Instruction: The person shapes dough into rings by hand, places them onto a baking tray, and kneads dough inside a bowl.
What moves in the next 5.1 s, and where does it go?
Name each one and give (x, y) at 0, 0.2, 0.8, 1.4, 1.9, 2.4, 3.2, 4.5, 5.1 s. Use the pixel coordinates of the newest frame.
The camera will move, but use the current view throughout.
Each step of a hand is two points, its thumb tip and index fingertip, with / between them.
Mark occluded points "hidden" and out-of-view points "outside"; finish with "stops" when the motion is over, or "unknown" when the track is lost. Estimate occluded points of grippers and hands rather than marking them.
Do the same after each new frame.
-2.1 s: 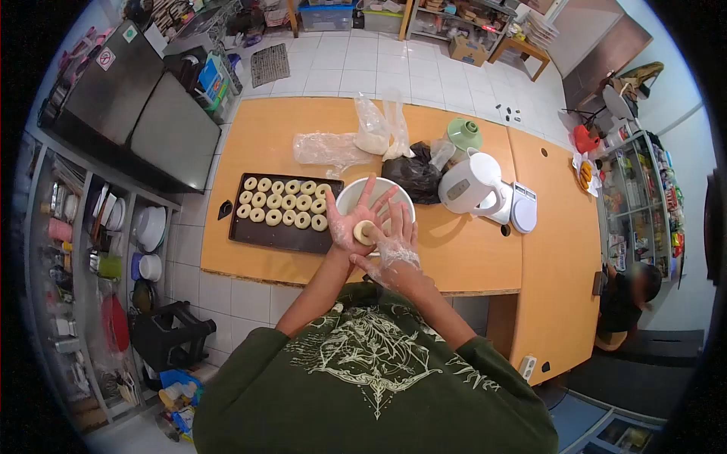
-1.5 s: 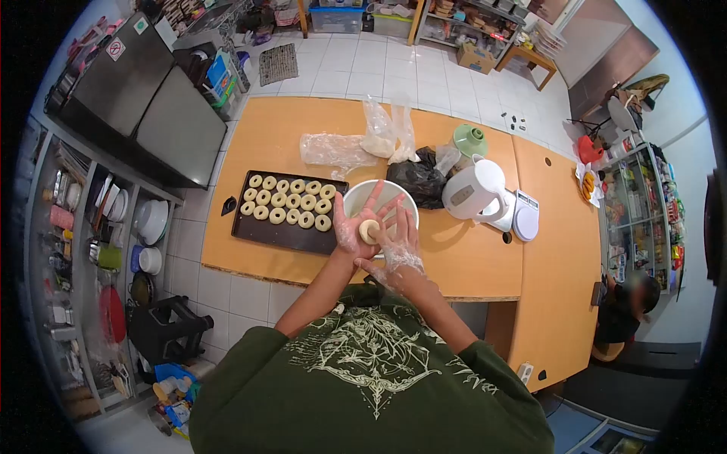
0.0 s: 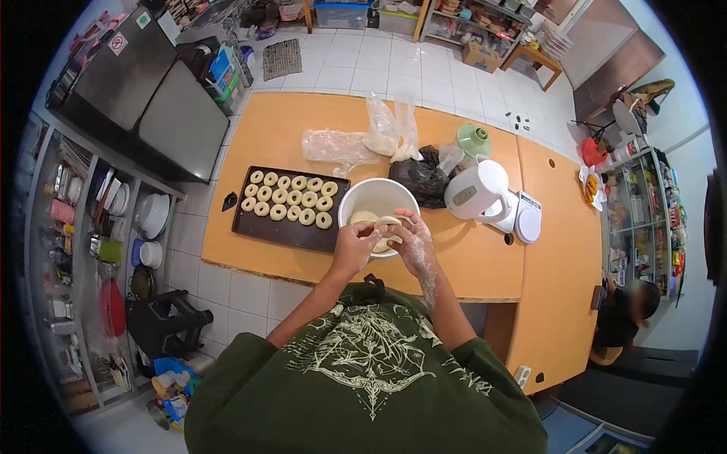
left hand: (383, 228)/(383, 226) (383, 227)/(383, 228) (381, 225)/(385, 225) (382, 231)/(389, 228) (371, 226)/(382, 222) (375, 224)/(384, 220) (368, 220)/(375, 215) (377, 228)/(384, 223) (366, 217)/(384, 223)
right hand: (391, 225)/(396, 211) (395, 227)/(397, 211) (392, 224)/(391, 213) (391, 226)/(389, 216) (393, 228)/(390, 220) (392, 222)/(388, 222) (393, 219)/(393, 221) (396, 217)/(396, 217) (387, 225)/(381, 214)

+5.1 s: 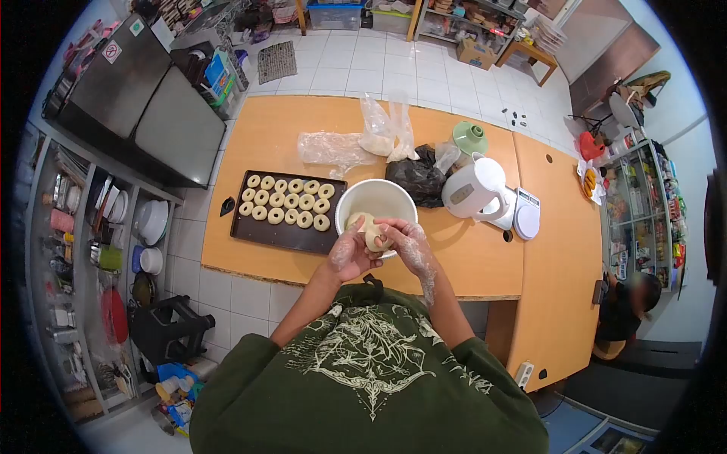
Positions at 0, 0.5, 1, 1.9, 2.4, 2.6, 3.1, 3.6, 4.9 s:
left hand: (362, 219)/(381, 224) (360, 216)/(380, 226) (357, 216)/(374, 224) (366, 224)/(378, 223) (369, 232)/(378, 229) (368, 229)/(377, 227) (362, 224)/(372, 224) stops
right hand: (383, 226)/(378, 216) (382, 225)/(377, 222) (382, 222)/(378, 212) (385, 229)/(381, 219) (391, 224)/(390, 222) (389, 226)/(389, 224) (386, 226)/(387, 222) (381, 231)/(378, 228) (380, 232)/(378, 231)

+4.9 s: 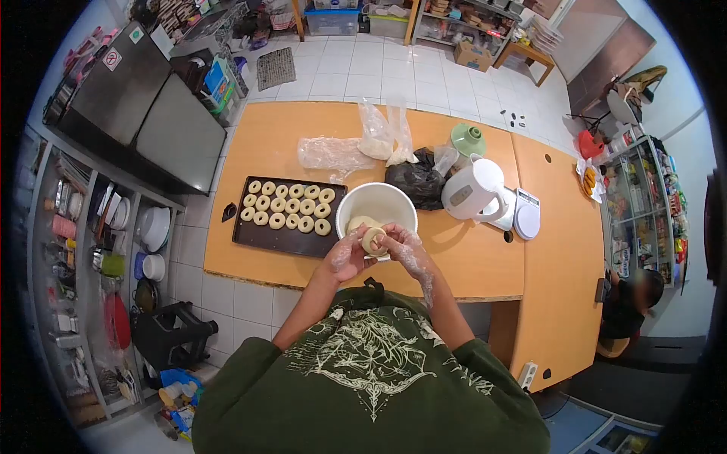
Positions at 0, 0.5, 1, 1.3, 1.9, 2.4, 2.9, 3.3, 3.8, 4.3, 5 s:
small dough ring: (375, 242) (376, 235) (374, 233) (374, 234) (369, 235) (374, 235) (378, 234) (370, 228) (341, 225) (284, 227) (242, 229)
left hand: (362, 226)/(375, 226) (367, 228)/(371, 224) (367, 231)/(368, 219) (366, 233)/(369, 220) (359, 228)/(363, 219) (363, 229)/(366, 222) (368, 232)/(369, 226) (362, 229)/(361, 220) (332, 226)/(331, 219) (276, 230)/(275, 224) (234, 231)/(232, 228)
right hand: (380, 234)/(378, 233) (383, 233)/(384, 224) (382, 231)/(382, 228) (384, 231)/(383, 225) (382, 236)/(377, 227) (384, 230)/(381, 222) (384, 234)/(384, 223) (379, 231)/(378, 218) (351, 225)/(347, 213) (289, 224)/(287, 215) (242, 223)/(239, 220)

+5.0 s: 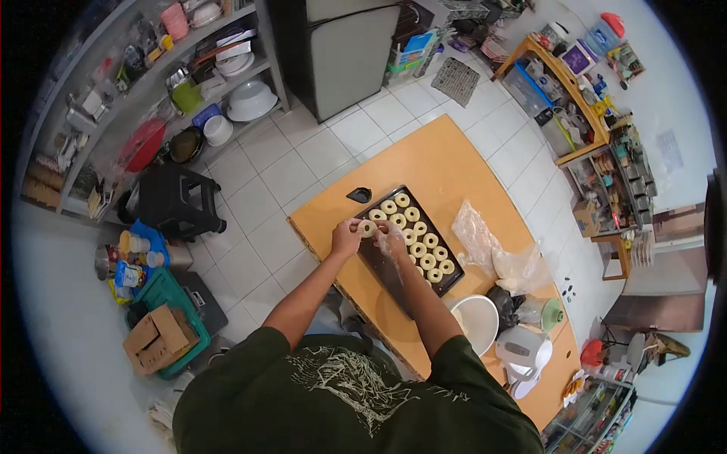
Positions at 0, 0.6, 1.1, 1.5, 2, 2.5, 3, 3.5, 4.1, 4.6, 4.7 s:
large lump of dough: (458, 321) (458, 321) (458, 321) (458, 321) (458, 321) (458, 321) (433, 313) (443, 322) (453, 332) (449, 329) (448, 327)
left hand: (361, 227)/(360, 220) (359, 224)/(357, 222) (353, 235)/(353, 232) (344, 225)/(351, 227) (419, 247)/(423, 250) (481, 303)/(479, 302) (478, 298)/(473, 293) (480, 299)/(467, 296) stops
right hand: (375, 228)/(373, 221) (372, 217)/(374, 216) (367, 225)/(369, 220) (385, 226)/(381, 223) (445, 260)/(439, 254) (488, 316)/(483, 310) (446, 305)/(452, 304) (450, 314)/(455, 312) (455, 319)/(459, 315) (452, 310)/(457, 308) (450, 310)/(455, 306)

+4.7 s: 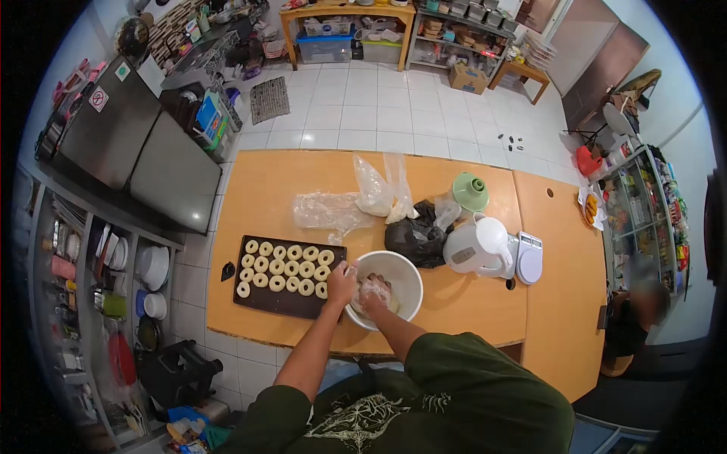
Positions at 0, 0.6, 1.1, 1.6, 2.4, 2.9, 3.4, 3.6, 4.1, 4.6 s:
right hand: (359, 288)/(363, 279) (359, 276)/(362, 272) (366, 303)/(376, 302) (368, 313)/(371, 309) (378, 284)/(386, 283) (377, 306)/(383, 293) (361, 305)/(364, 290) (362, 279)/(366, 277) (369, 272)/(376, 271) (361, 298)/(373, 287)

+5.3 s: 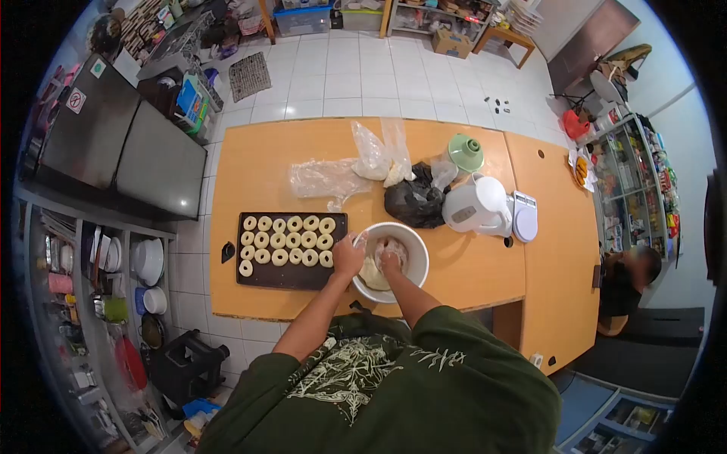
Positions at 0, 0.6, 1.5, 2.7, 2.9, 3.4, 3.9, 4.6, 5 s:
right hand: (378, 238)/(386, 238) (375, 290)/(376, 279) (374, 242)/(388, 235) (358, 275)/(360, 276) (357, 266)/(357, 264) (374, 250)/(367, 254) (377, 251)/(383, 247) (366, 286)/(368, 287) (356, 259)/(363, 250)

